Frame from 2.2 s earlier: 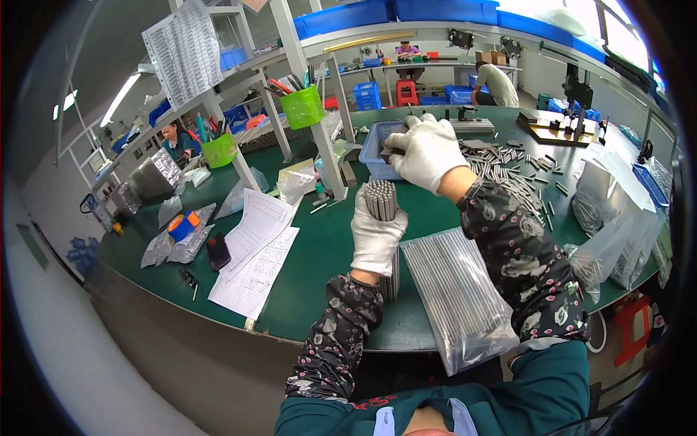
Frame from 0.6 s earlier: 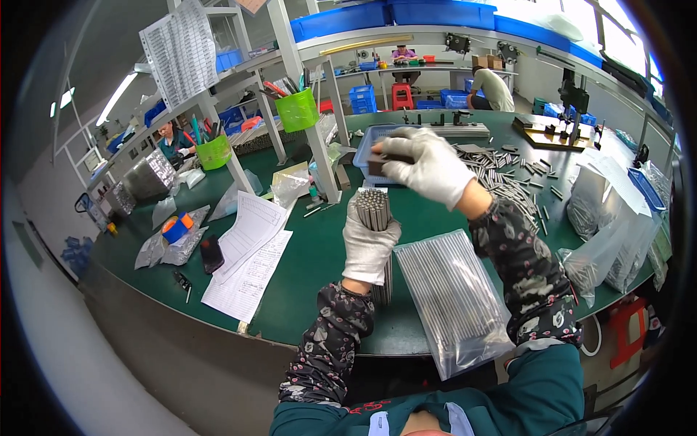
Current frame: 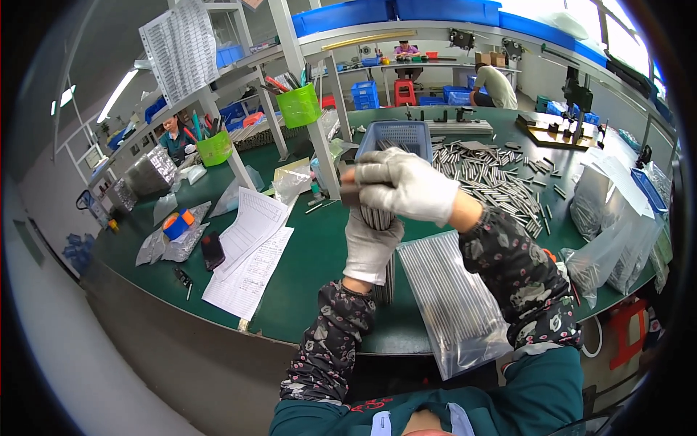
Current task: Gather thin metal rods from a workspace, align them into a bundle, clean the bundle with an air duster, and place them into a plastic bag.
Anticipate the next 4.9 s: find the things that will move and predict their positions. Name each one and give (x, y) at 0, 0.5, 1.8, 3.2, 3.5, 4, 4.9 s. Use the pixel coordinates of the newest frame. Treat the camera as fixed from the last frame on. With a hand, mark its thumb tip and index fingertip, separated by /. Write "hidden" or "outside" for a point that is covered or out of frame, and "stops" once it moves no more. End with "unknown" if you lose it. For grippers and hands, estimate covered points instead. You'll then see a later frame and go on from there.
bundle of thin metal rods: (379, 234) (377, 240) (427, 377) (446, 395) (445, 394) (447, 393) (445, 387)
brown sanding sponge: (355, 192) (450, 207) (500, 257) stops
orange air duster gun: (551, 258) (551, 258) (566, 267) (539, 396) (538, 392) stops
left hand: (396, 217)/(377, 191) (394, 225)/(376, 202) (433, 389)/(433, 358) (444, 403)/(458, 378) (445, 404)/(456, 380) (448, 401)/(458, 378) (446, 398)/(455, 372)
right hand: (369, 180)/(360, 163) (448, 208)/(451, 202) (567, 286)/(573, 278) (535, 414)/(542, 403) (536, 408)/(545, 397) stops

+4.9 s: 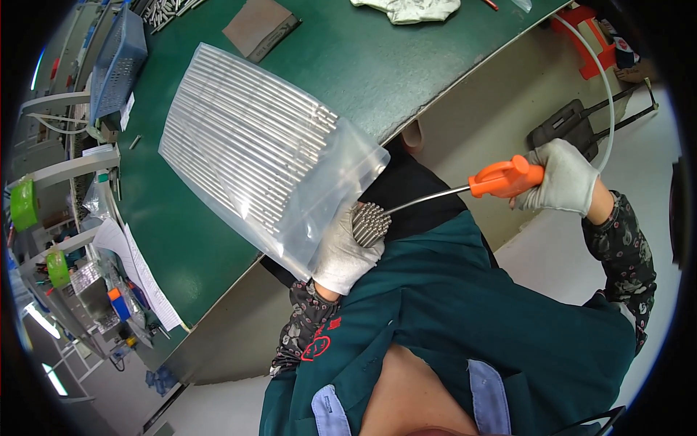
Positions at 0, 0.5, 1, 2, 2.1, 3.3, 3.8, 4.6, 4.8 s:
bundle of thin metal rods: (367, 226) (366, 226) (365, 225) (366, 226) (366, 224) (366, 224) (364, 222) (351, 236) (355, 228)
orange air duster gun: (506, 178) (507, 177) (507, 176) (499, 179) (499, 177) (494, 162) (492, 169) (503, 177) (504, 162)
left hand: (380, 235)/(363, 199) (378, 235)/(361, 197) (379, 234)/(362, 200) (379, 235)/(364, 199) (379, 235)/(364, 200) (380, 237)/(360, 197) (378, 235)/(360, 197) (367, 245)/(345, 204) (367, 241)/(350, 206)

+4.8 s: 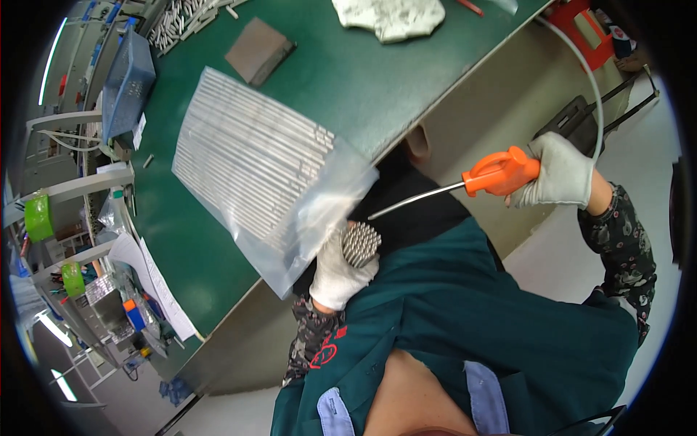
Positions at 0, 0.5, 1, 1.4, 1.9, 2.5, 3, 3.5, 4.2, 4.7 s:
bundle of thin metal rods: (359, 244) (364, 242) (345, 258) (298, 285) (306, 260) (310, 308) (340, 288) (345, 288) (346, 277) (344, 290)
orange air duster gun: (501, 173) outside outside outside stops
left hand: (372, 255)/(354, 224) (378, 256)/(361, 224) (365, 268)/(342, 237) (328, 287)/(286, 265) (357, 269)/(331, 253) (301, 301)/(304, 286) (341, 287)/(343, 276) (345, 282)/(351, 271) (346, 287)/(349, 274) (342, 290)/(345, 277)
right hand: (513, 206)/(518, 183) outside (411, 4)/outside (338, 350)/(317, 331) (286, 307)/(269, 281) (288, 349)/(268, 343) (317, 320)/(304, 312) (317, 321)/(305, 311) stops

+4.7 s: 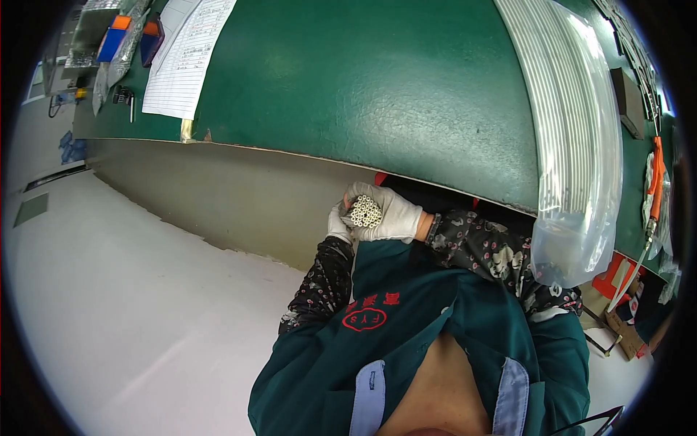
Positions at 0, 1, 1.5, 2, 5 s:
bundle of thin metal rods: (365, 213) (362, 204) (279, 236) (509, 58) outside
left hand: (339, 201)/(352, 194) (334, 201)/(344, 199) (142, 173)/(139, 158) unknown
right hand: (356, 235)/(347, 207) (354, 235)/(346, 199) (366, 286)/(343, 235) (415, 116)/(420, 60) unknown

